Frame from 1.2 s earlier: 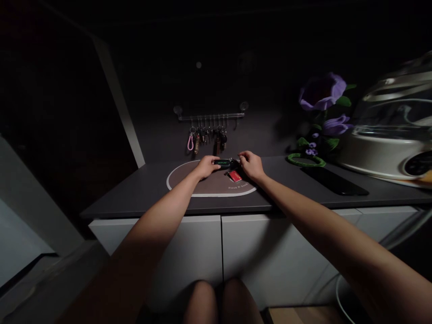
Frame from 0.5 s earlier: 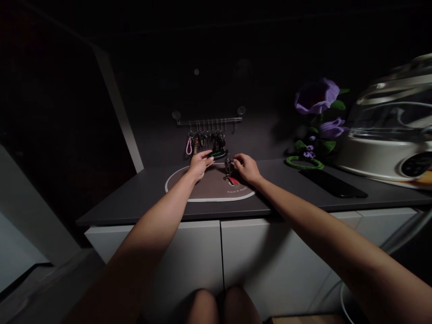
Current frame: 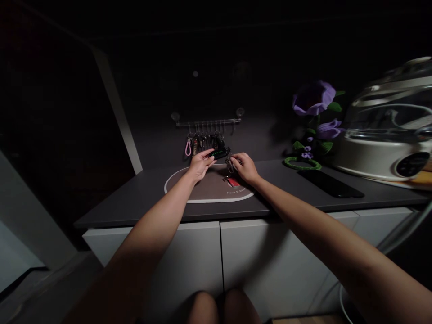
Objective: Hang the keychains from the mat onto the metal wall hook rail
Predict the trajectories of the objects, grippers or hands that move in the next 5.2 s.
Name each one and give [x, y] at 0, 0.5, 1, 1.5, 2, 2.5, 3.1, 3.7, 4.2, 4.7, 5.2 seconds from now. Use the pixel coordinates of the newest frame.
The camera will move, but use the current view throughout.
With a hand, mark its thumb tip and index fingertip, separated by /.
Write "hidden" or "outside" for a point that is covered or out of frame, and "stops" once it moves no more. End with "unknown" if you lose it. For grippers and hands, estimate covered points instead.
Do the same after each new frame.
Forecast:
black and green fob keychain: [221, 156] [223, 156] [226, 155] [228, 150] [230, 140] [229, 140] [229, 142] [227, 144] stops
left hand: [214, 157]/[214, 149] [209, 155]/[210, 153] [219, 158]/[220, 164] [217, 160]/[218, 166] [211, 158]/[213, 162] [211, 158]/[213, 163] [211, 158]/[213, 163] [212, 159]/[214, 163] [214, 159]/[215, 163] [222, 166]/[223, 166] [227, 176]/[228, 175]
right hand: [232, 158]/[230, 159] [235, 148]/[233, 151] [230, 140]/[230, 144] [231, 133]/[232, 137] [231, 125]/[231, 128] [230, 125]/[229, 127] [230, 129]/[229, 129] [229, 132]/[228, 130] [233, 131]/[232, 128] [236, 155]/[234, 154] [232, 170]/[231, 171]

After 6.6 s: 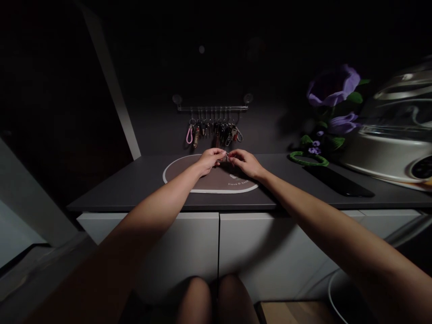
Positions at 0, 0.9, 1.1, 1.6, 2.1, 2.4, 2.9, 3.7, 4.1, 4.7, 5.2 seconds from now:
black and green fob keychain: [230, 134] [230, 134] [230, 134] [230, 134] [230, 134] [230, 134] [230, 134] [230, 134] [230, 134] [230, 135] [227, 124]
red tag keychain: [226, 160] [232, 156] [237, 152] [247, 123] [243, 119] [245, 123] [238, 132] [238, 132] [238, 132] hidden hidden
tan charm keychain: [196, 137] [196, 137] [196, 137] [196, 137] [196, 137] [196, 137] [196, 137] [196, 137] [196, 137] [204, 138] [207, 127]
left hand: [228, 153]/[226, 154] [231, 151]/[230, 152] [227, 150]/[225, 153] [223, 155]/[220, 159] [222, 155]/[220, 159] [222, 155]/[220, 159] [221, 153]/[220, 155] [210, 174]/[199, 139] [206, 160]/[188, 135] [208, 122]/[204, 125] unknown
right hand: [230, 159]/[229, 157] [234, 153]/[234, 154] [238, 148]/[239, 150] [245, 120]/[248, 122] [242, 119]/[242, 122] [244, 120]/[244, 123] [249, 125]/[248, 126] [227, 167]/[239, 138] [230, 157]/[243, 134] [229, 124]/[236, 122] unknown

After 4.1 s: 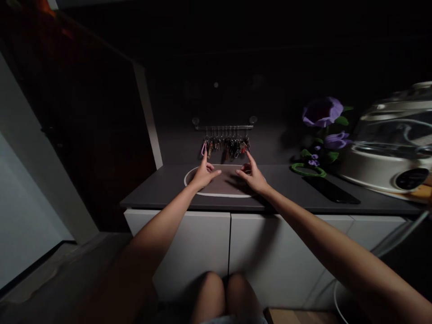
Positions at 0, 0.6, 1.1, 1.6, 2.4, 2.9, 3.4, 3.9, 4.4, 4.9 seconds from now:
black and green fob keychain: [236, 148] [237, 149] [235, 141] [233, 132] [233, 166] stops
red tag keychain: [244, 148] hidden hidden hidden hidden [245, 173] stops
pink loop keychain: [204, 148] hidden hidden hidden hidden [200, 167] [200, 167] [200, 167] [200, 167] [203, 169]
tan charm keychain: [210, 149] [215, 152] [219, 143] [223, 133] hidden hidden hidden hidden hidden hidden
dark brown fob keychain: [227, 153] [227, 153] hidden hidden [211, 177] stops
left hand: [219, 171]/[205, 151] [220, 139]/[216, 141] unknown
right hand: [238, 169]/[248, 151] [237, 141]/[243, 138] unknown

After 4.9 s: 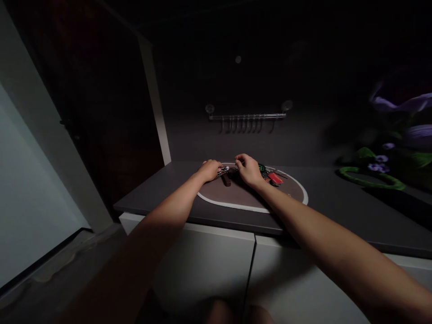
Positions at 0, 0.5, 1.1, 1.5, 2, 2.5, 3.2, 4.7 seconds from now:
pink loop keychain: [221, 171] [223, 165] [225, 163] [230, 161] [234, 159] [229, 169] [222, 166] [215, 139]
left hand: [220, 169]/[223, 170] [218, 162]/[223, 159] [222, 153]/[226, 149] [227, 153]/[231, 149] [223, 156]/[229, 154] [233, 158]/[233, 160] [228, 152]/[228, 156] [204, 147]/[206, 150]
right hand: [237, 160]/[234, 159] [236, 162]/[233, 161] [230, 160]/[229, 157] [231, 159]/[230, 158] [240, 151]/[237, 154] [237, 150]/[236, 153] [233, 152]/[234, 154] [223, 126]/[222, 131]

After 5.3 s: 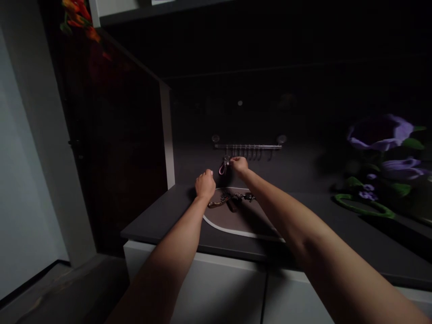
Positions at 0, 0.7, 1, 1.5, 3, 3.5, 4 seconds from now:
tan charm keychain: [215, 204] hidden hidden hidden [221, 201] [219, 202] [223, 201]
left hand: [211, 173]/[211, 175] [227, 190]/[229, 190] [230, 198]/[231, 197] [230, 194]/[231, 198] [229, 183]/[231, 187] [232, 181]/[233, 184] [234, 186]/[235, 186]
right hand: [229, 159]/[229, 161] [241, 190]/[239, 188] [241, 194]/[238, 194] [240, 194]/[237, 195] [235, 192]/[234, 190] [240, 184]/[238, 184] [241, 183]/[239, 182]

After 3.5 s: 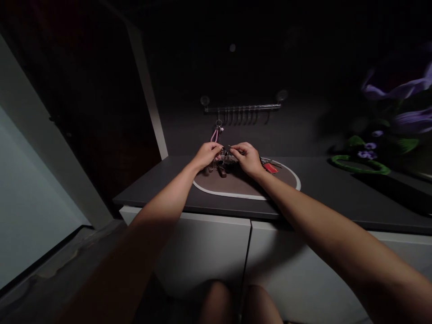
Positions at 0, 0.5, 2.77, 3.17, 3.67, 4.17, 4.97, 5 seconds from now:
tan charm keychain: [210, 168] [214, 167] [220, 132] [220, 133] [224, 135] stops
left hand: [224, 146]/[225, 150] [225, 151]/[227, 152] [209, 144]/[212, 146] [208, 145]/[212, 147] [207, 146]/[211, 148] [214, 153]/[215, 153] [216, 166]/[215, 164] [216, 166]/[215, 164]
right hand: [232, 149]/[230, 150] [233, 148]/[231, 148] [226, 118]/[225, 119] [227, 120]/[225, 122] [228, 124]/[227, 125] [228, 131]/[226, 128] [229, 157]/[225, 156] [229, 157]/[225, 157]

